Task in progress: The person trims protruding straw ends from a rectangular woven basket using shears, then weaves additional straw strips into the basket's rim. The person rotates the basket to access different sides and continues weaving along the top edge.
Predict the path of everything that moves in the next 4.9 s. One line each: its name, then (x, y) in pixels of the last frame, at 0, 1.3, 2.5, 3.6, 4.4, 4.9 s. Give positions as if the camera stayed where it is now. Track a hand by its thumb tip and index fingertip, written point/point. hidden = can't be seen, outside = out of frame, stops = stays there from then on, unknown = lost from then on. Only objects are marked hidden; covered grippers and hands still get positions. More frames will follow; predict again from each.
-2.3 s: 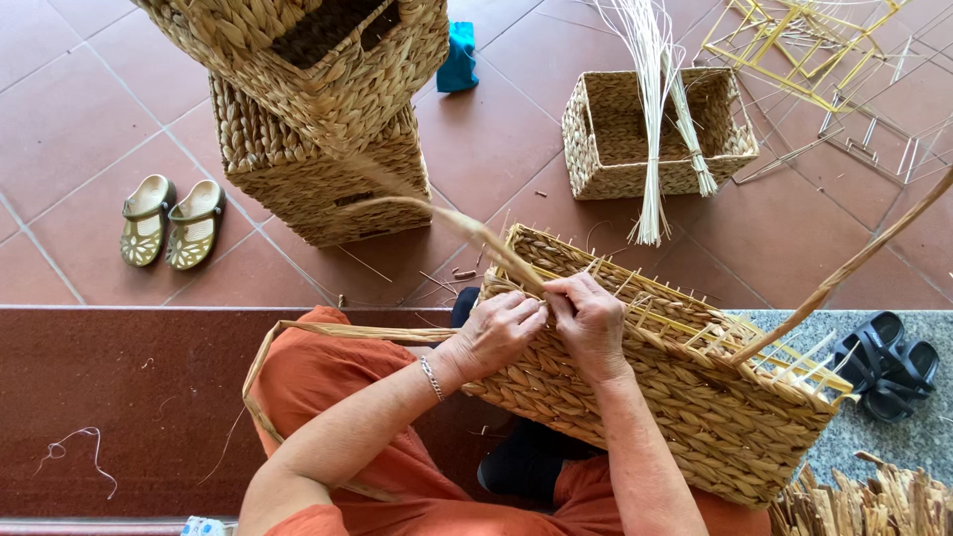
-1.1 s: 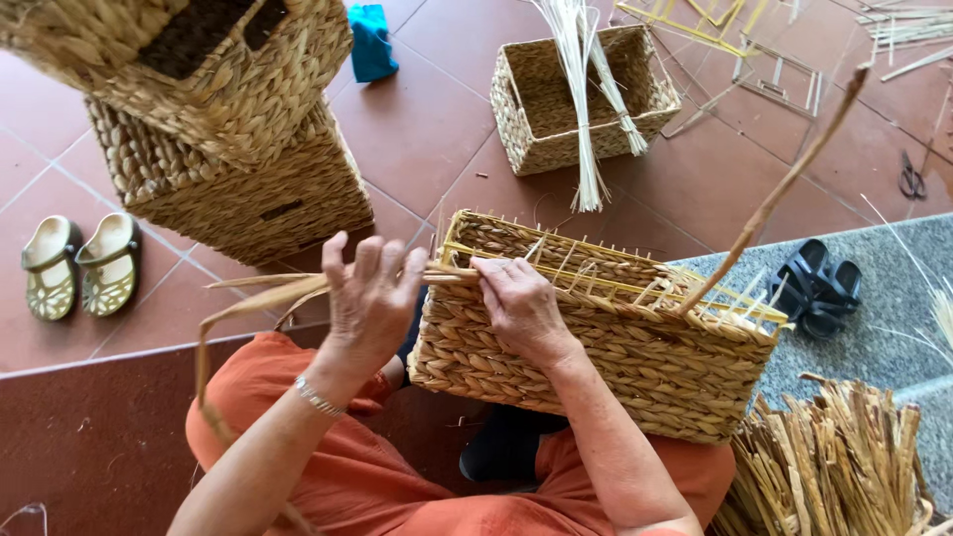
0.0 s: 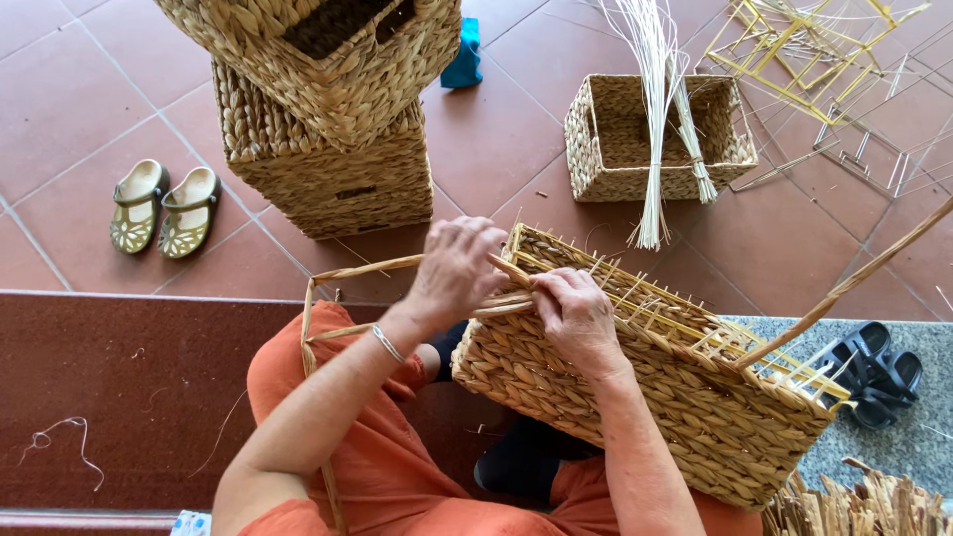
unfinished rectangular woven basket: (648, 380) (625, 368) (640, 371) (638, 367) (627, 361) (635, 368)
tapered dried straw strand: (410, 262) (381, 224) (423, 252) (468, 289) (446, 251) (453, 233)
left hand: (500, 272)/(497, 241) (429, 323)/(430, 298) (514, 307)/(524, 282) (507, 264)/(514, 270) (398, 225)/(404, 233) (473, 224)/(486, 244)
right hand: (533, 291)/(534, 282) (521, 279)/(512, 263) (529, 312)/(527, 300) (506, 315)/(521, 285) (513, 296)/(526, 278) (539, 265)/(539, 242)

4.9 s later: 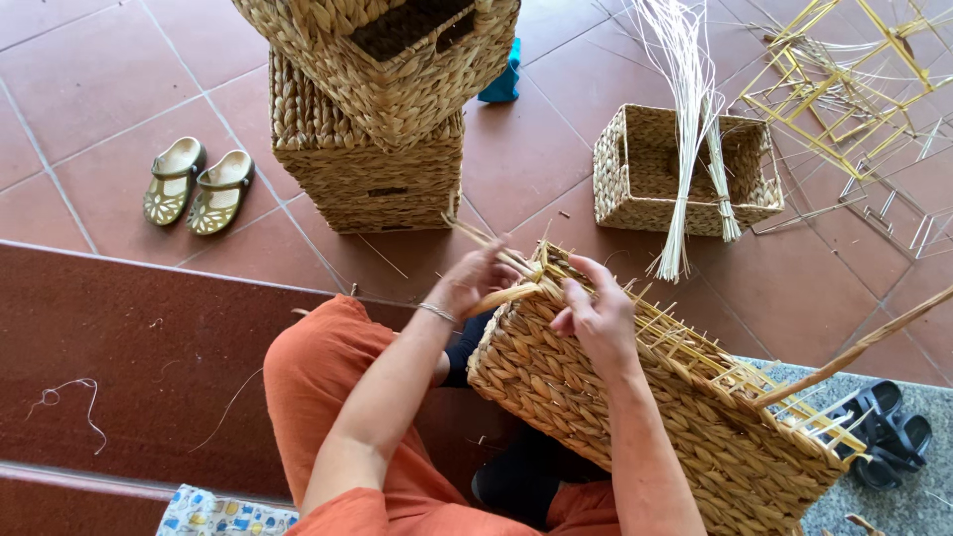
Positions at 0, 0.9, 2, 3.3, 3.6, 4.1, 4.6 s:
unfinished rectangular woven basket: (655, 399) (649, 401) (658, 390) (619, 465) (637, 480) stops
long dried straw strand: (861, 345) (861, 345) (861, 345) (582, 512) outside (649, 479) (595, 426)
tapered dried straw strand: (484, 243) (454, 253) hidden hidden hidden hidden hidden
left hand: (505, 236)/(515, 257) (498, 300)/(494, 284) (527, 307)/(519, 279) (771, 507)/(784, 471) outside/(788, 520) (693, 510)/(727, 488) outside
right hand: (570, 285)/(571, 262) (540, 263)/(539, 256) (898, 406)/(939, 408) outside outside outside (771, 521)/(778, 519)

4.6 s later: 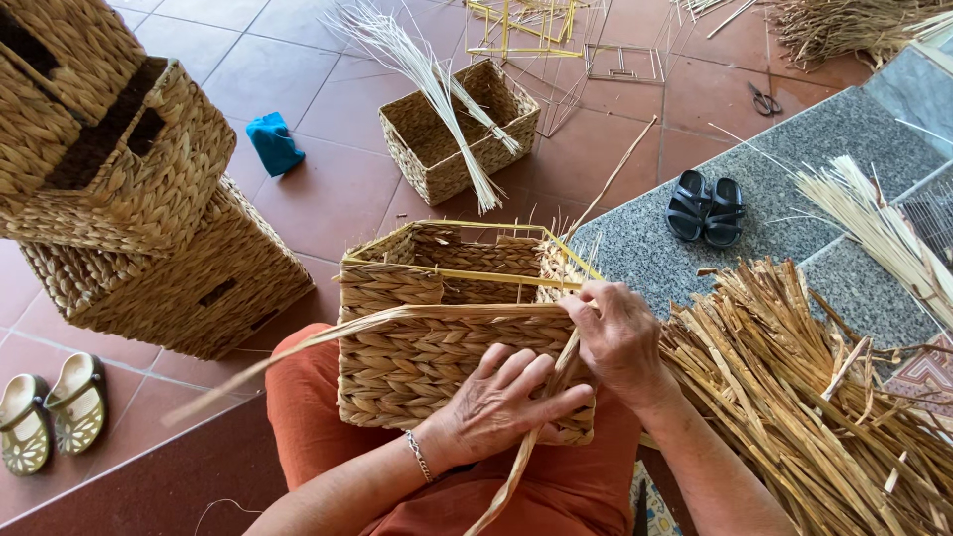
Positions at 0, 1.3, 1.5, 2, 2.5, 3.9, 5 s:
long dried straw strand: (380, 317) (388, 272) (383, 289) (474, 307) (373, 303) (515, 312) (472, 255)
left hand: (545, 404)/(578, 386) (502, 318)/(502, 279) (481, 305)/(486, 296) (490, 361)/(473, 329) (362, 291)/(367, 288) (540, 309)/(553, 309) (510, 274)/(507, 274)
right hand: (574, 301)/(572, 296) (561, 319)/(557, 304) (557, 301)/(563, 299) (565, 292)/(563, 286) (535, 333)/(534, 310) (537, 350)/(556, 344) (553, 324)/(548, 312)

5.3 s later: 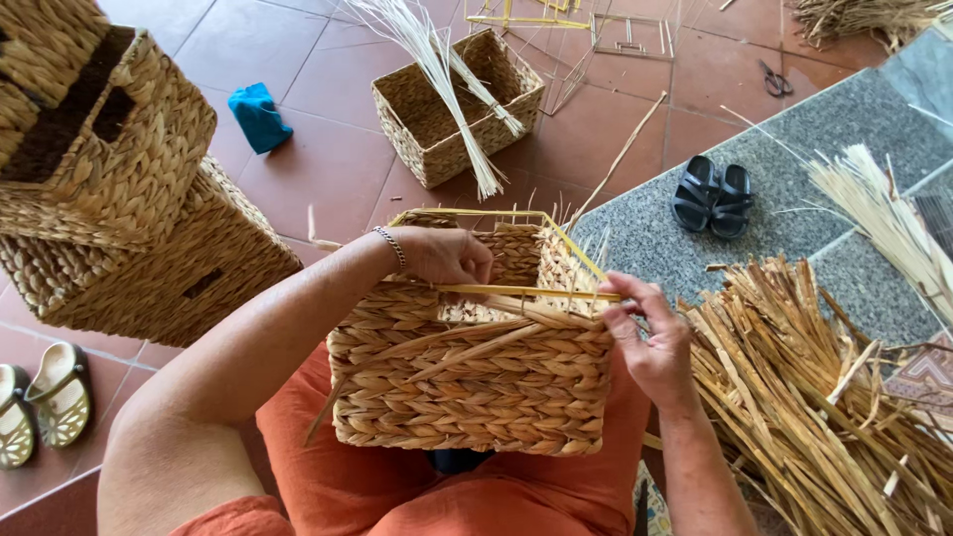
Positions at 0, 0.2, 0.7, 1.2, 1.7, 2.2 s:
long dried straw strand: (499, 304) (490, 307) (484, 307) (384, 263) (505, 337) (584, 438)
left hand: (483, 297)/(470, 294) (472, 303)/(462, 301) (462, 301)/(457, 301) (462, 296)/(449, 287) (496, 407)/(484, 379) outside/(566, 515)
right hand: (608, 313)/(611, 285) (587, 335)/(592, 283) (582, 330)/(567, 296) (623, 312)/(636, 283) (569, 377)/(553, 382) (553, 356)/(534, 359)

